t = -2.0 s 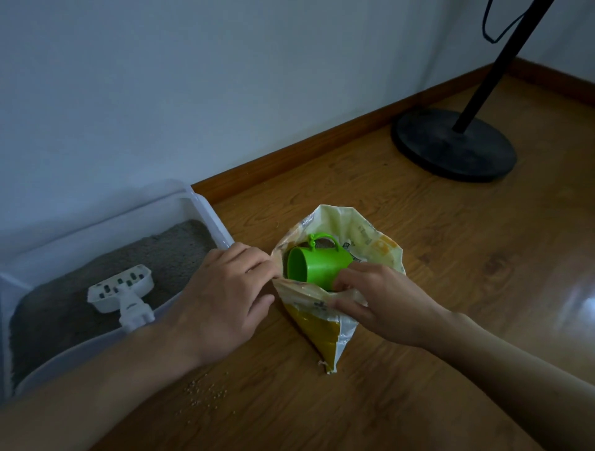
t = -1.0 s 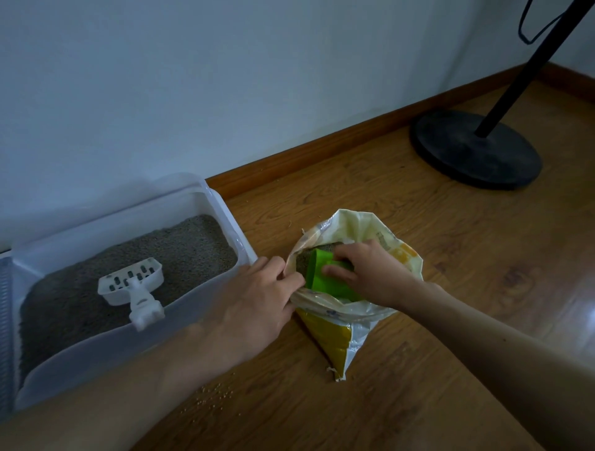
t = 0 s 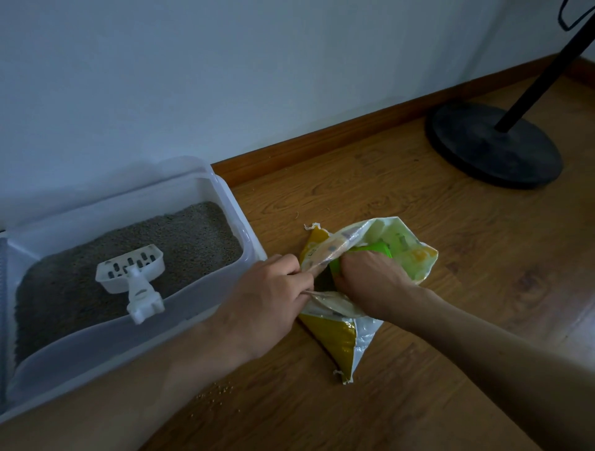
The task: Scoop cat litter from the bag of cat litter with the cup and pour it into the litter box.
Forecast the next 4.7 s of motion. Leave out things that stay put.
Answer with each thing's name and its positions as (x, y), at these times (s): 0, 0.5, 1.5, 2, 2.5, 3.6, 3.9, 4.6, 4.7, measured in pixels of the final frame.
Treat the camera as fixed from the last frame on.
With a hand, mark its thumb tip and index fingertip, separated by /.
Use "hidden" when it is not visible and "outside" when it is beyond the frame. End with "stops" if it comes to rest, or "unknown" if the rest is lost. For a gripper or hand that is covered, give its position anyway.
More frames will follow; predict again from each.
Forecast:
green plastic cup: (358, 260) (348, 269) (380, 260) (378, 240) (319, 229) (181, 232) (184, 229) (166, 238) (157, 237)
white slotted litter scoop: (135, 278) (135, 278) (135, 278) (135, 278) hidden (142, 288) (91, 270) (19, 274) outside
left hand: (315, 291)/(315, 292) (303, 290)/(304, 291) (309, 292)/(313, 290) (277, 267)/(277, 236) (176, 268)/(171, 249) (159, 276)/(139, 281) (101, 286)/(92, 263) (45, 298)/(21, 285) (27, 295)/outside
right hand: (337, 267)/(349, 280) (376, 260)/(384, 286) (428, 266)/(420, 294) (430, 244)/(430, 281) (380, 223)/(377, 267) (235, 229)/(226, 266) (239, 224)/(229, 261) (224, 229)/(212, 269) (216, 227)/(204, 268)

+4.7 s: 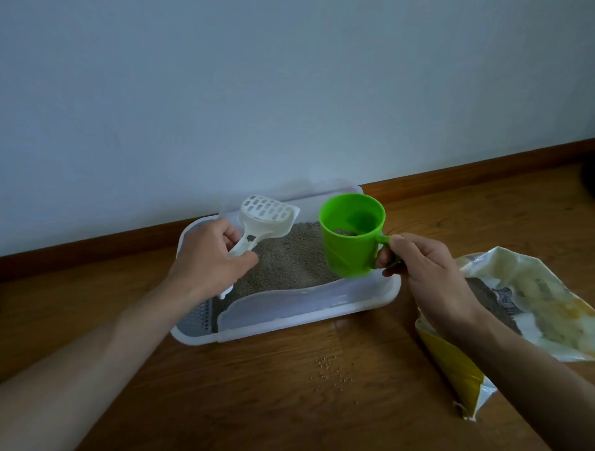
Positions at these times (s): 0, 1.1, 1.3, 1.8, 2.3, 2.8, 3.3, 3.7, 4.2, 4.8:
green plastic cup: (351, 234) (319, 235) (313, 234) (301, 225) (325, 212) (317, 221) (330, 219) (468, 238) (563, 278) (496, 305)
white slotted litter scoop: (254, 233) (190, 253) stops
left hand: (257, 257)/(246, 247) (208, 265)/(190, 251) (242, 248)/(233, 239) (275, 248)/(267, 250) (265, 262)/(258, 265) (270, 257)/(262, 262) (279, 259)/(269, 264) (378, 250)/(374, 231) (467, 320)/(482, 291) (455, 304)/(448, 303)
right hand: (394, 235)/(379, 264) (356, 232)/(347, 261) (343, 224)/(346, 255) (311, 228)/(330, 229) (327, 230)/(338, 228) (327, 245)/(333, 242) (342, 227)/(369, 234) (511, 234)/(531, 266) outside (487, 278)/(503, 293)

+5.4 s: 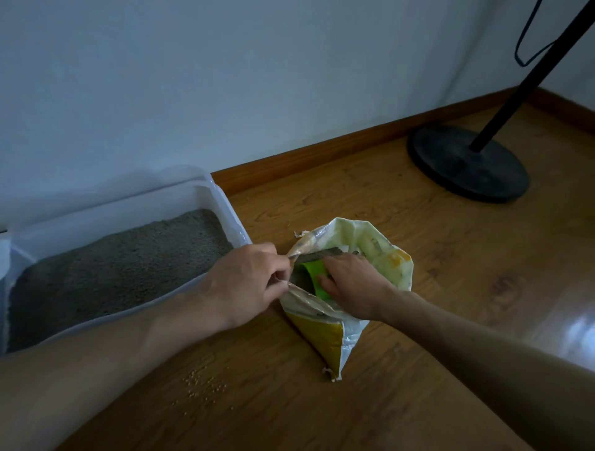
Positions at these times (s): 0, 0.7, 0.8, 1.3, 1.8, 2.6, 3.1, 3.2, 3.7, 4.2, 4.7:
green plastic cup: (322, 278) (346, 265) (355, 260) (372, 244) (366, 234) (263, 189) (147, 205) (127, 205) (148, 204) (145, 211) (137, 189)
left hand: (295, 281)/(288, 283) (289, 280)/(285, 283) (290, 280)/(285, 284) (290, 278)/(287, 280) (290, 282)/(289, 282) (283, 313)/(295, 275) (269, 326)/(272, 294) unknown
right hand: (318, 270)/(330, 280) (384, 258)/(383, 283) (398, 256)/(392, 281) (412, 248)/(399, 273) (402, 239)/(391, 264) (306, 174)/(312, 211) (161, 190)/(201, 208) (140, 197)/(184, 208) (150, 211)/(186, 203) (155, 226)/(172, 216) (152, 226)/(161, 213)

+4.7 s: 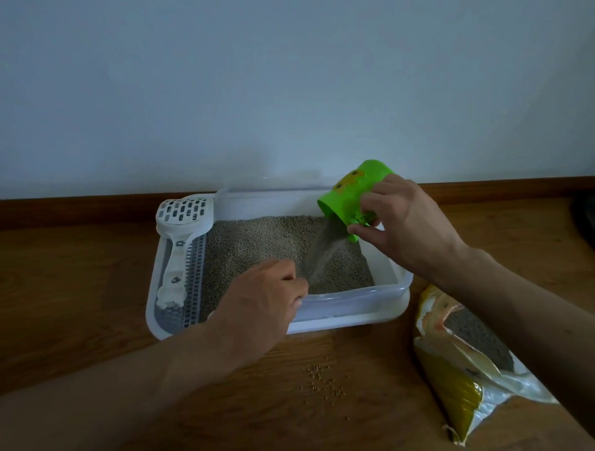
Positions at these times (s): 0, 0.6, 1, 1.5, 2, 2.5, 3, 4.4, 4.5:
green plastic cup: (354, 196) (360, 181) (357, 190) (403, 218) (581, 307) (528, 345) (476, 328) (523, 307) (517, 296)
left hand: (302, 300)/(301, 301) (302, 304)/(302, 303) (303, 304)/(303, 303) (324, 296)/(318, 296) (490, 327)/(510, 298) (473, 334)/(478, 325) (461, 324)/(461, 323) (450, 334)/(459, 318) (442, 331)/(451, 312)
right hand: (350, 230)/(371, 224) (354, 219)/(377, 212) (354, 230)/(376, 223) (408, 227)/(438, 237) outside (517, 315)/(543, 334) (467, 311)/(475, 319) (588, 318)/(567, 343) (582, 307)/(560, 329)

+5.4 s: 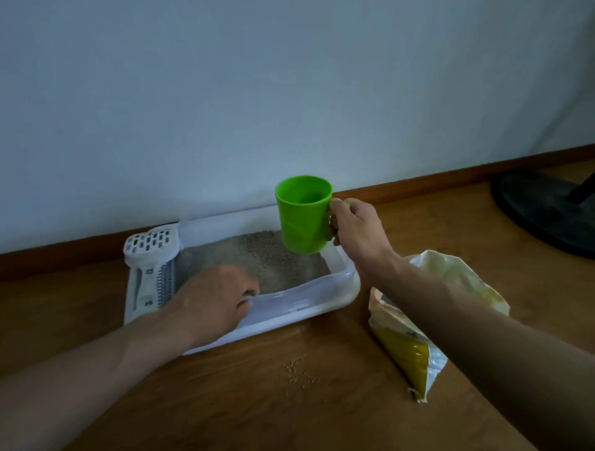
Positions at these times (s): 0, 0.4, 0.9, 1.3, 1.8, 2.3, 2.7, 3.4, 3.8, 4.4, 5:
green plastic cup: (304, 213) (264, 221) (245, 229) (232, 229) (239, 222) (249, 213) (243, 207) (234, 193) (241, 180) (272, 209) (464, 255)
left hand: (256, 296)/(260, 296) (224, 310)/(237, 295) (230, 297)/(222, 301) (226, 291)/(223, 298) (229, 301)/(222, 304) (226, 301)/(221, 305) (227, 302)/(222, 305) (228, 303)/(223, 304) (230, 302)/(225, 304) (231, 305)/(231, 295) (387, 301)/(407, 262)
right hand: (335, 199)/(334, 220) (280, 205)/(299, 225) (248, 229)/(272, 225) (232, 233)/(253, 226) (241, 240)/(254, 227) (253, 238)/(262, 224) (247, 234)/(256, 221) (240, 226)/(252, 214) (249, 214)/(262, 204) (276, 237)/(290, 222) (464, 241)/(503, 255)

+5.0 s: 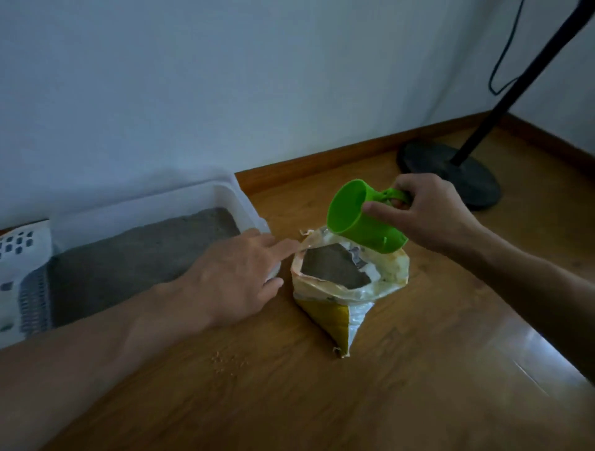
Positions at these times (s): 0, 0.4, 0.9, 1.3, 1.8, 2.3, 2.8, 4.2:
green plastic cup: (364, 217) (362, 257) (340, 266) (338, 264) (328, 265) (325, 262) (334, 263) (295, 207)
left hand: (298, 272)/(314, 231) (316, 275)/(328, 255) (309, 264)/(313, 265) (307, 265)/(310, 267) (309, 264)/(313, 266) (302, 271)/(301, 272) (303, 272)/(304, 270) (251, 269)/(250, 265)
right hand: (363, 203)/(396, 212) (354, 250)/(376, 254) (332, 248)/(342, 252) (330, 253)/(345, 262) (330, 254)/(333, 261) (326, 275)/(337, 282) (350, 259)/(362, 277) (335, 202)/(331, 230)

